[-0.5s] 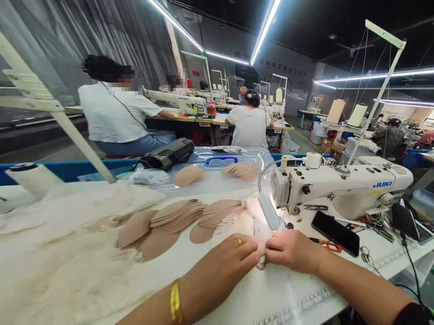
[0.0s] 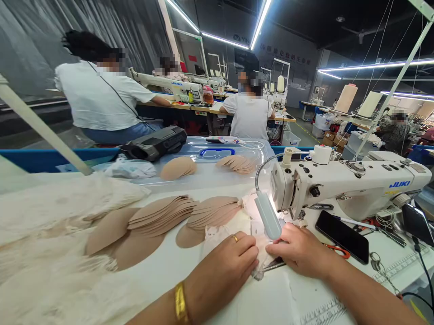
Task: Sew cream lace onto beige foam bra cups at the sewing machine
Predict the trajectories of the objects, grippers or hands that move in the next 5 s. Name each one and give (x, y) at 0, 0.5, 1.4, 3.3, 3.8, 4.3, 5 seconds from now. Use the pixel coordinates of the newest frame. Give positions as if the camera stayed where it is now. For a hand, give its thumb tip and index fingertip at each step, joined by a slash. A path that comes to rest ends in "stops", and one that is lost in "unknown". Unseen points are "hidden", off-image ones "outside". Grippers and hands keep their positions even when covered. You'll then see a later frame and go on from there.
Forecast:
beige foam bra cup: (262, 250) (263, 251) (275, 246) hidden hidden (250, 201) (250, 201)
cream lace piece: (260, 266) (260, 265) (272, 255) hidden hidden hidden hidden
beige foam bra cup with lace: hidden hidden hidden hidden (259, 294) (260, 306) (257, 308)
left hand: (253, 255)/(254, 268) (254, 253)/(266, 251) (265, 241)/(276, 242) unknown
right hand: (282, 248)/(273, 255) (282, 247)/(274, 256) (289, 240)/(285, 247) unknown

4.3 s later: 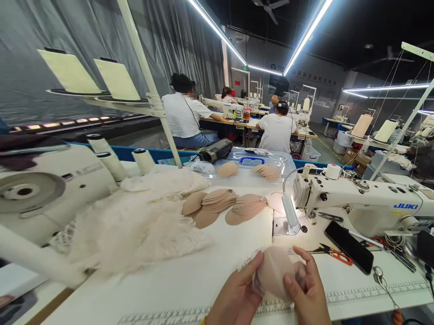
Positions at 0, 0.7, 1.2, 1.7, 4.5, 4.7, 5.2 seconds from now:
beige foam bra cup with lace: (276, 272) (274, 273) (270, 269) (285, 255) (293, 239) stops
left hand: (266, 252)/(269, 251) (266, 248)/(270, 249) (267, 245)/(269, 249) (262, 268)/(269, 276) (287, 227)/(295, 232) (280, 239)/(290, 238) (273, 243)/(278, 250)
right hand: (288, 275)/(293, 250) (287, 277)/(292, 252) (281, 289)/(290, 252) (289, 236)/(289, 246) (307, 231)/(299, 231) (307, 234)/(296, 231) (308, 237)/(302, 244)

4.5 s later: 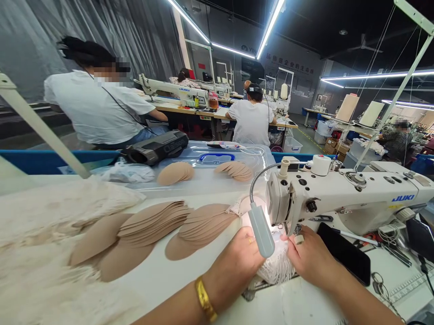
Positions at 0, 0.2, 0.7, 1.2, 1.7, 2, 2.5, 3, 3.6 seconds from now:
beige foam bra cup with lace: (275, 261) (273, 260) (274, 260) (274, 259) (274, 255) (276, 253) (276, 254) (276, 252) hidden
left hand: (266, 247)/(278, 253) (258, 265)/(271, 261) (247, 275)/(254, 287) (253, 256)/(268, 263) (257, 248)/(272, 254) (262, 246)/(277, 252) (262, 248)/(278, 249) (257, 264)/(260, 279) (234, 217)/(253, 211)
right hand: (294, 242)/(284, 244) (294, 248)/(280, 246) (295, 250)/(288, 262) (290, 252)/(276, 253) (293, 249)/(280, 245) (296, 241)/(284, 242) (295, 244)/(283, 245) (291, 260)/(286, 268) (292, 257)/(283, 261)

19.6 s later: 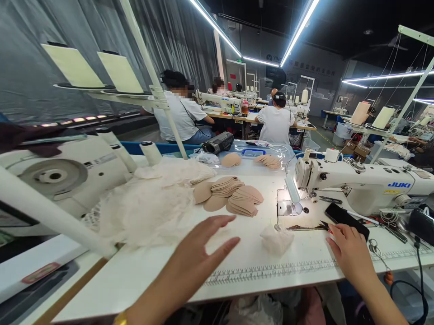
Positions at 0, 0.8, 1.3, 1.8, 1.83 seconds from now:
cream lace piece: (277, 241) (280, 242) (279, 249) (270, 267) (269, 268)
left hand: (245, 243)/(243, 222) (278, 231)/(274, 235) (269, 230)/(263, 238) (273, 241)/(268, 240) (272, 240)/(267, 240)
right hand: (329, 237)/(327, 229) (285, 249)/(279, 229) (282, 256)/(278, 240) (284, 237)/(284, 247) (284, 237)/(284, 247)

